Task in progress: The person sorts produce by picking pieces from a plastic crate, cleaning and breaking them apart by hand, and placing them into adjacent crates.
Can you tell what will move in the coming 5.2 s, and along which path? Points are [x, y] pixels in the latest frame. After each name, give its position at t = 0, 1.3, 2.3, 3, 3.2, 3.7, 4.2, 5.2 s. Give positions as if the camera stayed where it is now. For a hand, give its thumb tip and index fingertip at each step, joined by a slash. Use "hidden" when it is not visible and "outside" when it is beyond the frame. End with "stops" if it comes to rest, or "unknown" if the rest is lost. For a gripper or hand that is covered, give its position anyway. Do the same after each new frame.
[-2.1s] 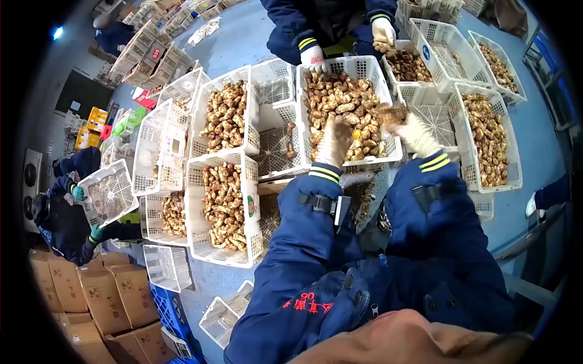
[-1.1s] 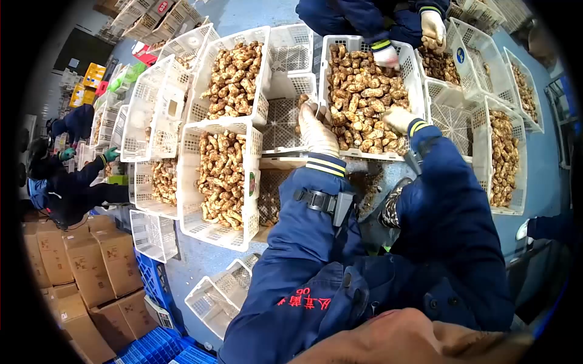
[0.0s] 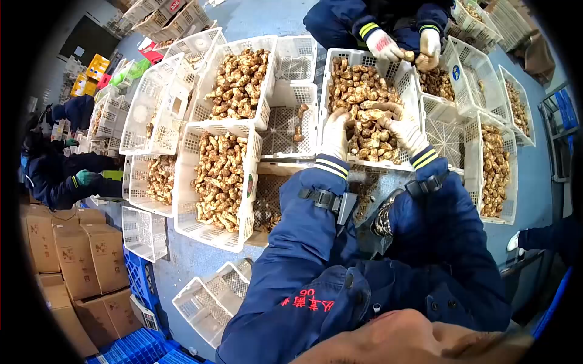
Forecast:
pale-stemmed matsutake mushroom: [372, 115] [351, 127] [290, 114] [293, 114] [286, 118] [280, 118] [314, 118] [381, 119]
brown-capped matsutake mushroom: hidden hidden hidden hidden hidden [333, 144] [347, 118] [414, 124]
left hand: [346, 116]/[344, 109] [359, 127]/[357, 123] [303, 108]/[299, 105] [306, 109]/[304, 107] [301, 110]/[296, 106] [295, 113]/[287, 107] [330, 118]/[331, 111] [387, 117]/[389, 111]
right hand: [382, 119]/[377, 107] [383, 125]/[373, 124] [343, 142]/[346, 142] [352, 133]/[355, 129] [328, 138]/[331, 131] [334, 144]/[332, 136] [348, 129]/[347, 106] [427, 135]/[410, 128]

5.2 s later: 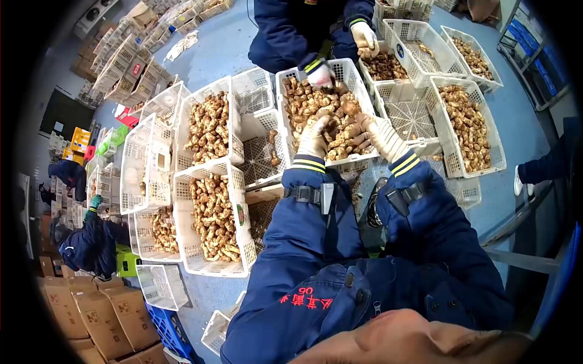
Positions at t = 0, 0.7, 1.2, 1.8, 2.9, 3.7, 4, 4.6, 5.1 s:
pale-stemmed matsutake mushroom: [322, 118] [314, 135] [309, 136] [316, 133] [331, 138] [353, 125] [353, 120] [335, 127] [335, 127]
brown-capped matsutake mushroom: [351, 111] [326, 120] [326, 120] [347, 114] [412, 90] hidden hidden hidden hidden
left hand: [326, 114]/[329, 109] [318, 134]/[321, 115] [324, 129]/[325, 114] [296, 118]/[320, 110] [316, 118]/[331, 119] [298, 123]/[312, 123] [321, 122]/[329, 118] [320, 123]/[319, 120] [321, 122]/[320, 121]
right hand: [363, 115]/[352, 117] [346, 130]/[339, 132] [338, 135]/[337, 135] [350, 112]/[348, 111] [406, 92]/[402, 97] [361, 129]/[343, 127] [360, 115]/[349, 127] [336, 138]/[334, 121] [337, 135]/[335, 118]

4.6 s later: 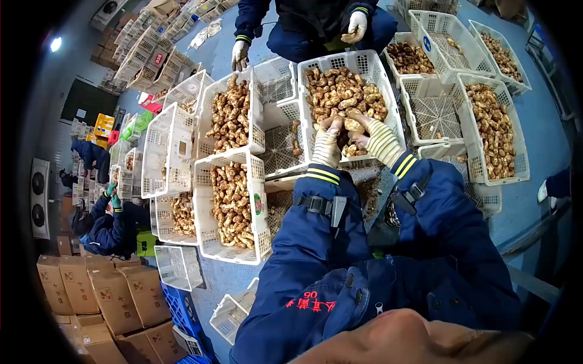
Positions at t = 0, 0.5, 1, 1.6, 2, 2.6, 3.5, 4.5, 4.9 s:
right hand: [352, 136]/[351, 118] [353, 133]/[352, 116] [354, 129]/[352, 118] [368, 109]/[352, 125] [362, 114]/[349, 130] [348, 137]/[359, 130] [348, 140]/[356, 130] [347, 134]/[351, 115] [348, 134]/[349, 117]

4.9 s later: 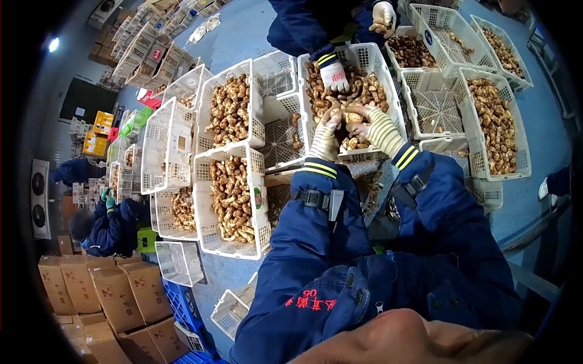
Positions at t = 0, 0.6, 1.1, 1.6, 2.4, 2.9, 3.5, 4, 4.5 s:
pale-stemmed matsutake mushroom: [353, 117] [352, 122] [351, 121] [464, 76] hidden hidden hidden hidden hidden
thick brown matsutake mushroom: hidden hidden hidden hidden hidden hidden hidden [353, 107] [341, 111]
left hand: [336, 112]/[338, 105] [335, 113]/[339, 105] [341, 113]/[338, 110] [305, 117]/[311, 119] [312, 117]/[311, 113] [310, 119]/[309, 116] [311, 117]/[310, 114] [316, 118]/[312, 114] [340, 124]/[334, 115]
right hand: [349, 126]/[350, 110] [351, 129]/[357, 115] [352, 131]/[355, 116] [463, 81]/[451, 78] [357, 102]/[358, 101] [358, 106]/[359, 107] [355, 111]/[348, 107] [362, 111]/[355, 102] [358, 110]/[350, 107]

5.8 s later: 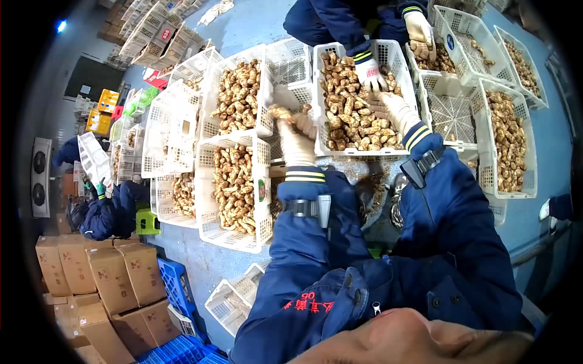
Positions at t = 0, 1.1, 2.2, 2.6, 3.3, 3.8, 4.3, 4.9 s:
long curved matsutake mushroom: hidden [346, 104] [324, 114] [326, 115] [333, 114] [329, 118] [301, 131] [306, 138]
cream-colored matsutake mushroom: hidden hidden hidden [352, 112] [339, 110] [332, 112] [284, 126] [320, 116]
small brown matsutake mushroom: hidden hidden hidden hidden hidden hidden [361, 121] [341, 98]
left hand: [279, 117]/[297, 124] [320, 113]/[321, 110] [328, 110]/[324, 108] [332, 115]/[327, 113] [347, 113]/[346, 110] [339, 114]/[337, 108] [291, 118]/[294, 123] [330, 115]/[327, 110]
right hand: [376, 89]/[369, 94] [342, 103]/[336, 96] [373, 131]/[374, 129] [358, 116]/[358, 120] [358, 112]/[352, 117] [352, 109]/[347, 109] [360, 129]/[361, 124] [339, 105]/[340, 92]

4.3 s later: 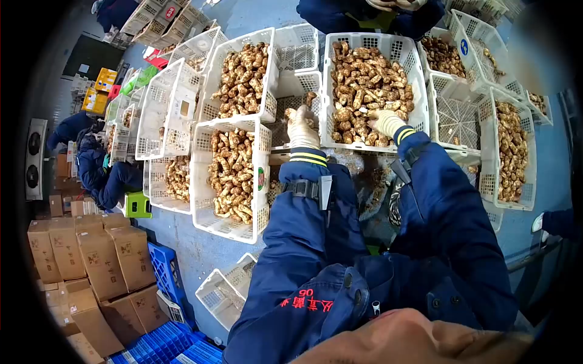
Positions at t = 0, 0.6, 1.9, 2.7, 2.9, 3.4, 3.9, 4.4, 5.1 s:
cream-colored matsutake mushroom: [291, 114] [331, 107] [343, 106] [364, 111] [369, 106] [450, 116] hidden hidden hidden
small brown matsutake mushroom: [371, 116] [355, 90] [370, 104] hidden hidden hidden hidden hidden hidden
left hand: [300, 106]/[303, 111] [343, 106]/[340, 101] [353, 102]/[347, 95] [344, 92]/[367, 94] [389, 115]/[384, 100] [382, 116]/[365, 95] [351, 104]/[343, 94] [359, 108]/[355, 101] [388, 116]/[384, 107]
right hand: [369, 124]/[370, 118] [353, 97]/[354, 84] [366, 108]/[379, 93] [502, 106]/[491, 99] [447, 99]/[437, 95] [457, 112]/[452, 107] [453, 140]/[454, 137] [397, 120]/[395, 115] [403, 128]/[392, 112]

